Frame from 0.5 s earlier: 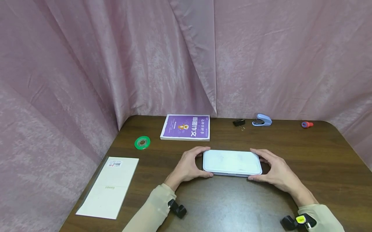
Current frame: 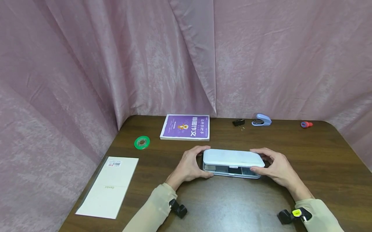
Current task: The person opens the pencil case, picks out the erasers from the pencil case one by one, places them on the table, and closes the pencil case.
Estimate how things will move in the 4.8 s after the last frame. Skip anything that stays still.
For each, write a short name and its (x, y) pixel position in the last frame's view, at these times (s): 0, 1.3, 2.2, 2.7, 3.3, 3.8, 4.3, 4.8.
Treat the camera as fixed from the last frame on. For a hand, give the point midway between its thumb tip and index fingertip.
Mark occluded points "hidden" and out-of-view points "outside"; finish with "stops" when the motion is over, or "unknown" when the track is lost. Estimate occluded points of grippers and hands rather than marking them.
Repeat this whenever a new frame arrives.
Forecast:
right hand: (247, 160) (255, 148) (254, 148) (254, 148) (254, 149) (256, 146) (259, 142) (251, 153)

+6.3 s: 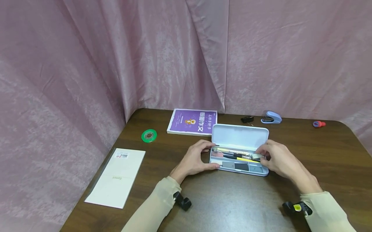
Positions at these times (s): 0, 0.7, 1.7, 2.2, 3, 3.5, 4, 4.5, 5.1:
pale green eraser: (257, 156) (265, 153) (321, 144) (324, 151) (316, 158) stops
right hand: (256, 157) (265, 155) (321, 146) (323, 152) (314, 159) (318, 148) (312, 140) (282, 139) (249, 138)

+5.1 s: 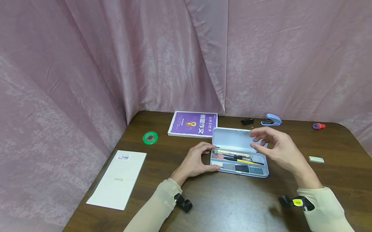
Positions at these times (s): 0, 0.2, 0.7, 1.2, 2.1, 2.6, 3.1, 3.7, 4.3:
pink eraser: (218, 156) (218, 156) (218, 156) (218, 156) (218, 156) (218, 156) (217, 156) (219, 153) (223, 150)
right hand: (248, 140) (241, 140) (226, 144) (220, 151) (216, 154) (217, 154) (216, 153) (214, 154) (218, 152)

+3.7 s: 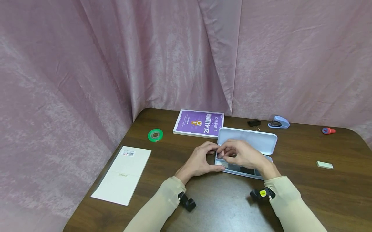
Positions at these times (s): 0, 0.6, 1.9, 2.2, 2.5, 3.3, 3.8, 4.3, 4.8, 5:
pink eraser: (224, 154) (228, 151) (279, 153) (294, 156) (308, 159) (334, 173) (331, 177) stops
right hand: (219, 155) (224, 152) (275, 154) (291, 157) (306, 160) (333, 172) (329, 177) (328, 176) (332, 166) (322, 163)

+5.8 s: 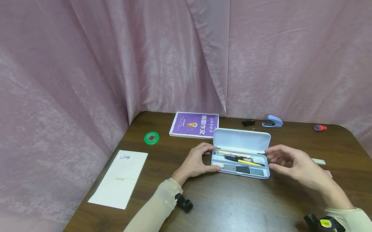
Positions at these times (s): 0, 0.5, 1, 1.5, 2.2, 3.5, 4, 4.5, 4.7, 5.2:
blue eraser: (257, 171) (257, 171) (257, 171) (256, 171) (259, 169) (299, 150) (296, 153) (293, 157) stops
right hand: (264, 159) (257, 170) (256, 172) (256, 171) (258, 168) (298, 152) (295, 154) (291, 158) (291, 160) (292, 157)

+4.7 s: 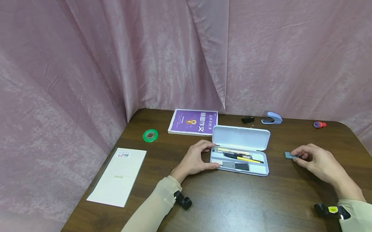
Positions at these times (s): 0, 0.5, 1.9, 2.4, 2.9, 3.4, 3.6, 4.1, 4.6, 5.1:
black eraser: (242, 166) (242, 166) (242, 166) (242, 166) (242, 166) (241, 166) (241, 167) (241, 166) (241, 165) (254, 156)
right hand: (290, 157) (291, 154) (261, 147) (244, 151) (238, 163) (236, 166) (237, 167) (238, 167) (238, 165) (249, 156)

